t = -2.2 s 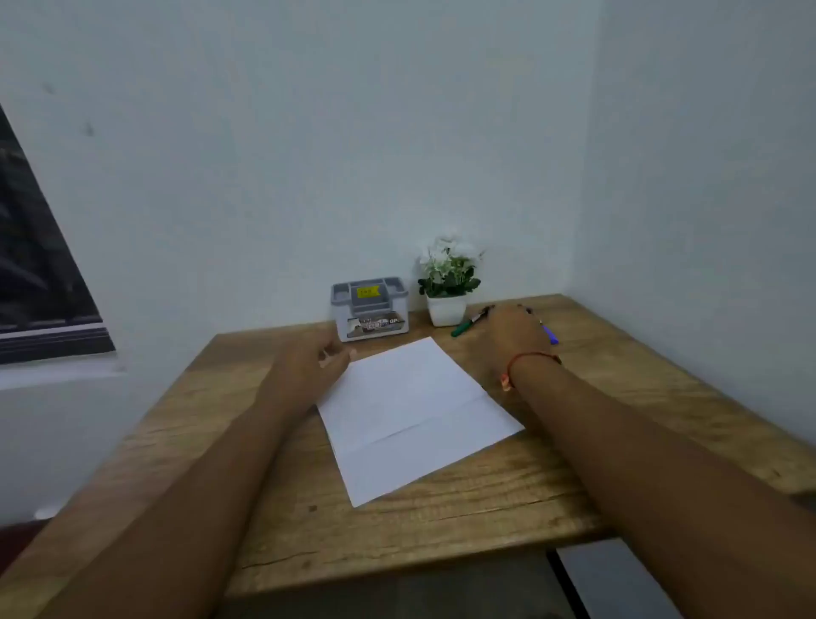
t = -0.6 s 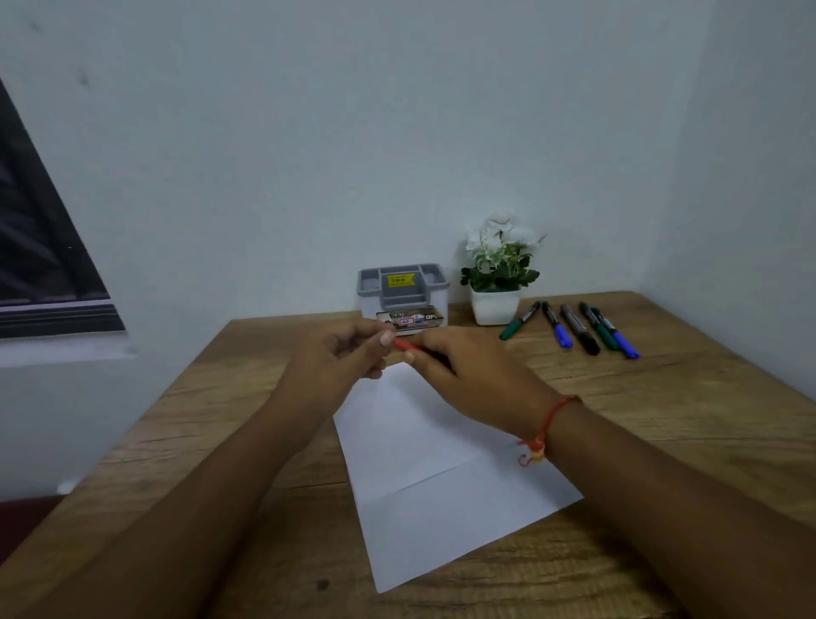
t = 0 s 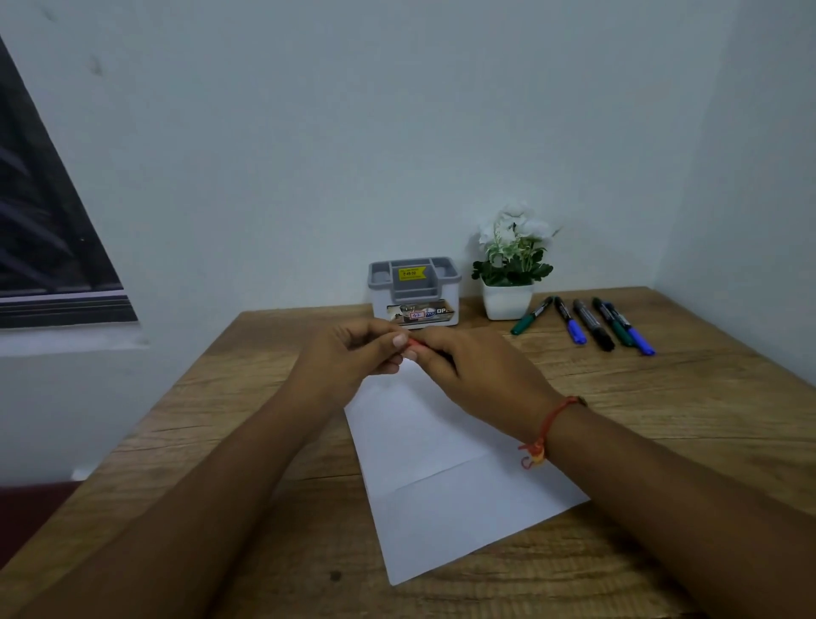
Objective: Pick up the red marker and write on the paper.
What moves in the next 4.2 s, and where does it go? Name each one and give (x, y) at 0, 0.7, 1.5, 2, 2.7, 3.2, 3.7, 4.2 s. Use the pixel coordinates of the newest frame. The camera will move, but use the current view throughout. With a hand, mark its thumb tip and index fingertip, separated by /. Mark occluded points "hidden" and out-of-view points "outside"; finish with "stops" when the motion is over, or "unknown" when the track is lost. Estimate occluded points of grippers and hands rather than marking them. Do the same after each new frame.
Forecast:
red marker with black barrel: (440, 356) (459, 387) (447, 407) (445, 392) (399, 369) (390, 368) stops
red marker cap: (413, 342) (351, 363) (358, 360) (349, 359) stops
white sheet of paper: (449, 454) (449, 454) (459, 450) (469, 451) stops
left hand: (398, 338)/(408, 333) (348, 365)/(341, 362) (356, 387)/(358, 374) (354, 416)/(359, 393) (344, 401)/(358, 392) stops
right hand: (408, 343)/(396, 341) (445, 348)/(420, 351) (401, 428)/(407, 391) (400, 387)/(396, 381) (364, 391)/(355, 393) (359, 391)/(352, 396) (359, 393)/(356, 399) (357, 389)/(353, 389)

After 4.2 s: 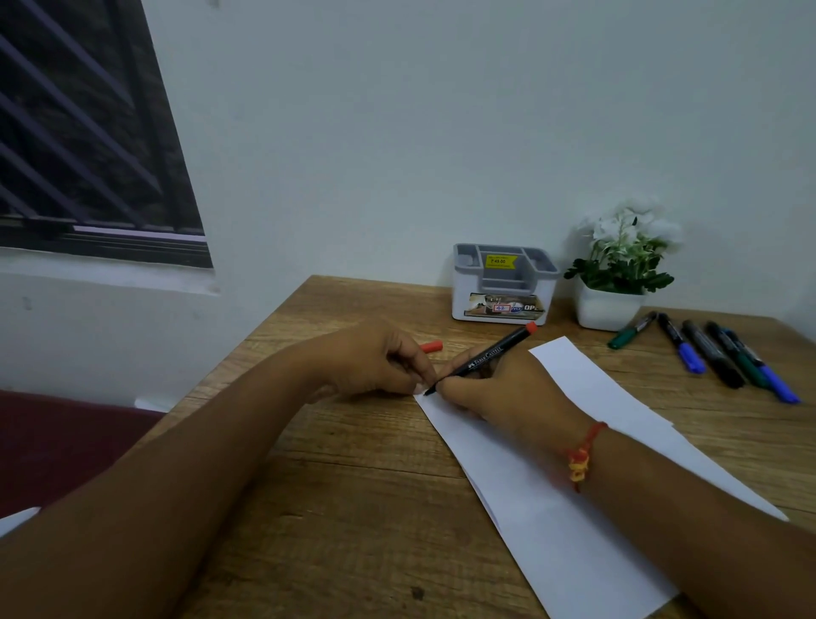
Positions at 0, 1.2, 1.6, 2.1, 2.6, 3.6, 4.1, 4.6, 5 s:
red marker with black barrel: (483, 359) (483, 354) (483, 352) (485, 351) (488, 352) (502, 349) stops
right hand: (441, 380)/(435, 379) (434, 376)/(443, 387) (436, 376)/(448, 385) (439, 377)/(448, 386) (445, 376)/(451, 382) (459, 369)/(455, 372) (454, 370)/(457, 385) stops

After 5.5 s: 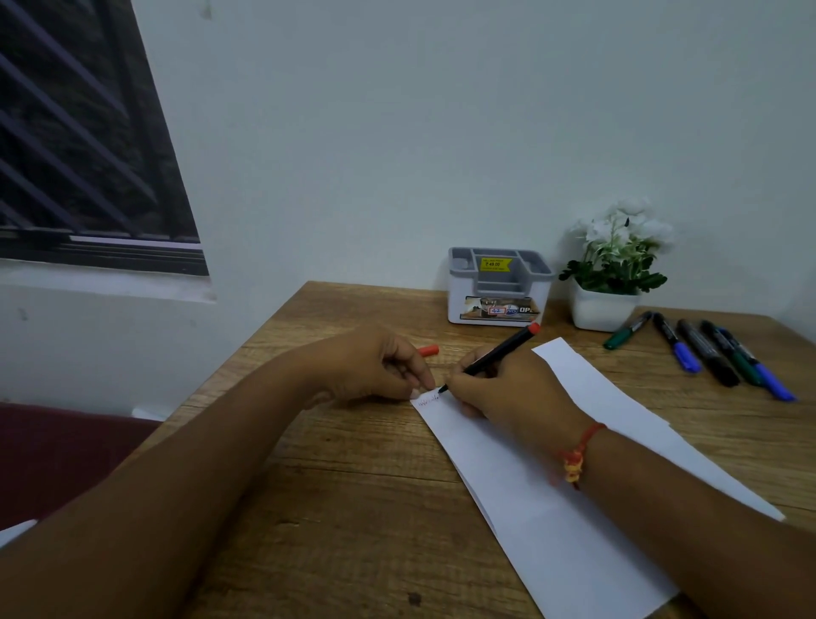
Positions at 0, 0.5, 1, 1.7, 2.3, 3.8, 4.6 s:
red marker with black barrel: (493, 356) (497, 355) (501, 354) (502, 351) (515, 338) (512, 325) (482, 256)
red marker cap: (428, 350) (428, 351) (428, 351) (428, 351) (433, 350) (446, 327) (426, 261)
left hand: (412, 394)/(433, 386) (413, 394)/(433, 386) (416, 395)/(435, 387) (415, 393)/(436, 387) (429, 379)/(434, 373) (442, 339)/(448, 322) (417, 267)/(418, 250)
right hand: (454, 376)/(452, 388) (454, 378)/(453, 385) (457, 375)/(456, 381) (461, 368)/(461, 376) (493, 326)/(478, 336) (496, 311)/(485, 323) (547, 283)/(521, 310)

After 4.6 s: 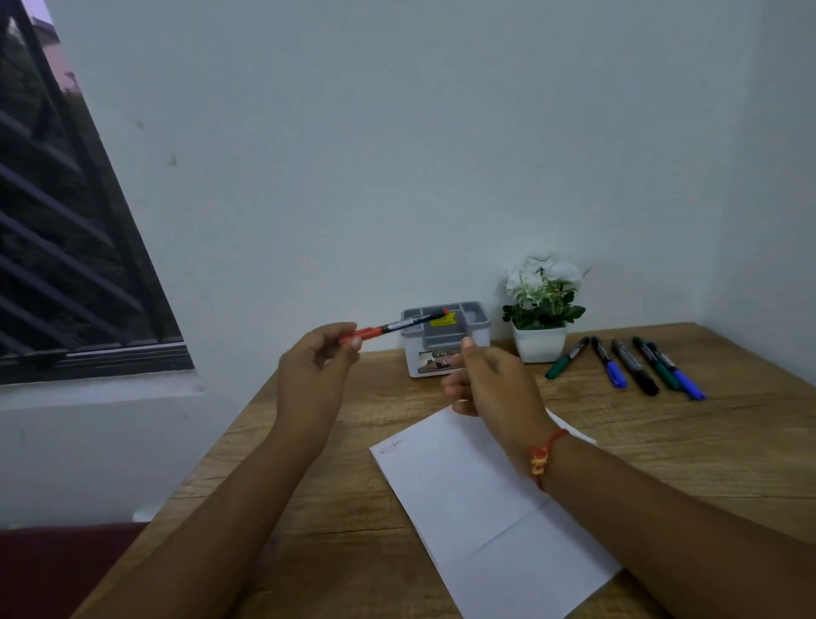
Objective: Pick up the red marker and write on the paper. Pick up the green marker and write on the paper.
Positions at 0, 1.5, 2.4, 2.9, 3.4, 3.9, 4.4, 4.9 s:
red marker cap: (363, 334) (408, 318) stops
green marker with black barrel: (575, 351) hidden hidden (470, 356) (462, 380) (444, 377) (464, 397) (461, 372)
green marker cap: (557, 368) hidden hidden (451, 349) (436, 374) (418, 374) (391, 406) (394, 407)
left hand: (357, 341)/(356, 326) (409, 385)/(396, 362) (414, 388)/(408, 372) (426, 367)/(427, 367) (426, 377)/(426, 369) (400, 373)/(399, 368) (386, 415)/(379, 403) (404, 430)/(405, 415)
right hand: (465, 336)/(449, 361) (528, 349)/(528, 359) (538, 359)/(514, 355) (452, 362)/(448, 341) (437, 375)/(438, 376) (439, 378)/(434, 378) (448, 395)/(428, 400) (435, 385)/(428, 389)

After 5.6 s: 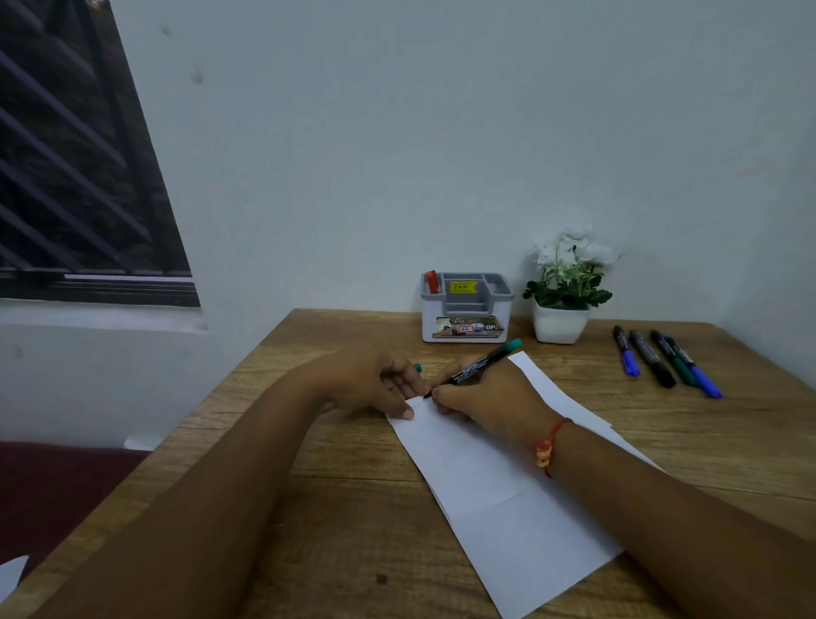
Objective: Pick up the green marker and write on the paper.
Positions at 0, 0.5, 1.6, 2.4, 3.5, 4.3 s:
right hand: (438, 392)/(435, 389) (434, 396)/(439, 393) (437, 388)/(441, 387) (444, 386)/(444, 391) (445, 383)/(449, 393) (449, 380)/(453, 388)

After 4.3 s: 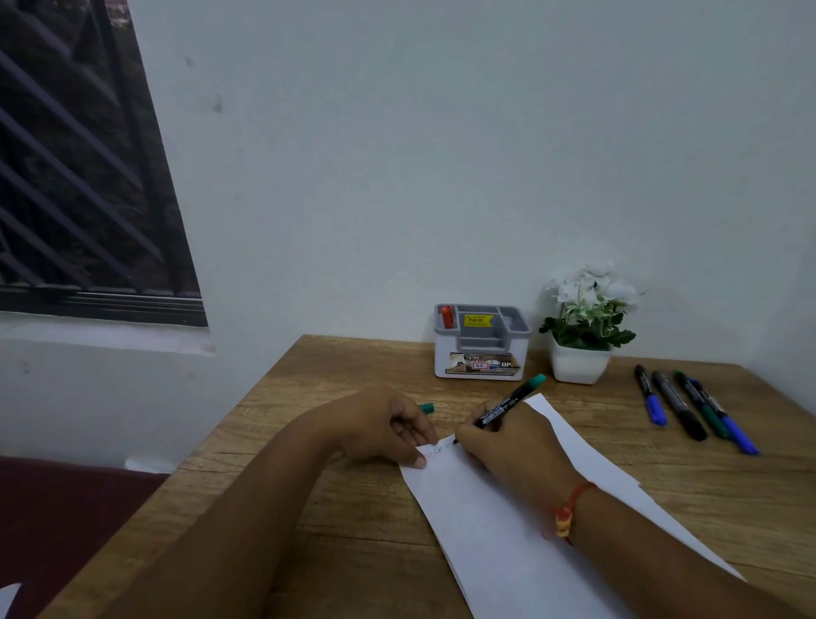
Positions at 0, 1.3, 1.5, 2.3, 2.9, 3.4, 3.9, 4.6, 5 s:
green marker with black barrel: (501, 407) (505, 406) (507, 405) (527, 388) (523, 377) (510, 382) (516, 380) (478, 319) (516, 310)
green marker cap: (426, 408) (426, 406) (426, 406) (423, 408) (437, 380) (443, 384) (458, 386) (449, 303) (500, 285)
left hand: (424, 461)/(437, 440) (425, 460)/(439, 439) (425, 460)/(440, 439) (423, 410)/(419, 386) (437, 389)/(441, 376) (441, 392)/(448, 379) (452, 397)/(458, 382) (452, 305)/(451, 290) (507, 284)/(502, 279)
right hand: (464, 426)/(467, 434) (465, 426)/(467, 433) (467, 422)/(470, 427) (497, 382)/(493, 394) (515, 365)/(503, 370) (500, 369)/(492, 375) (490, 369)/(481, 375) (557, 340)/(540, 381) (548, 347)/(549, 376)

